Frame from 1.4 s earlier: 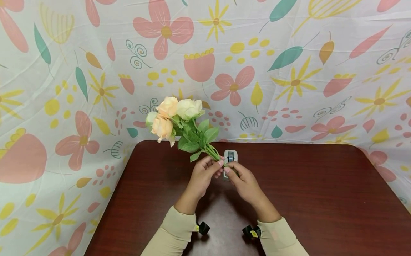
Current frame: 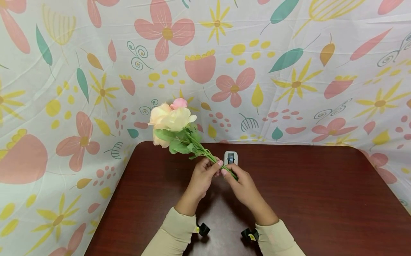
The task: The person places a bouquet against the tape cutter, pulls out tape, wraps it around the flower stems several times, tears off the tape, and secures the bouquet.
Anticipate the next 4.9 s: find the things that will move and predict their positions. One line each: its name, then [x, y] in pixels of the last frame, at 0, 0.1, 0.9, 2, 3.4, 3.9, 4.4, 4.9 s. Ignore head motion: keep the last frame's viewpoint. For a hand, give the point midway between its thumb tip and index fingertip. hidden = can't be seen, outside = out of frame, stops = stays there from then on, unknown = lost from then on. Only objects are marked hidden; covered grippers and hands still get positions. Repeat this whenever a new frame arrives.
bouquet of pastel roses: [186, 139] [186, 139] [188, 138] [232, 149] [258, 157] [256, 161] [254, 164] [254, 165]
left hand: [228, 162] [228, 163] [230, 165] [243, 190] [255, 200] [253, 205] [251, 207] [249, 206]
right hand: [230, 173] [231, 173] [229, 171] [240, 169] [261, 170] [260, 174] [258, 178] [258, 180]

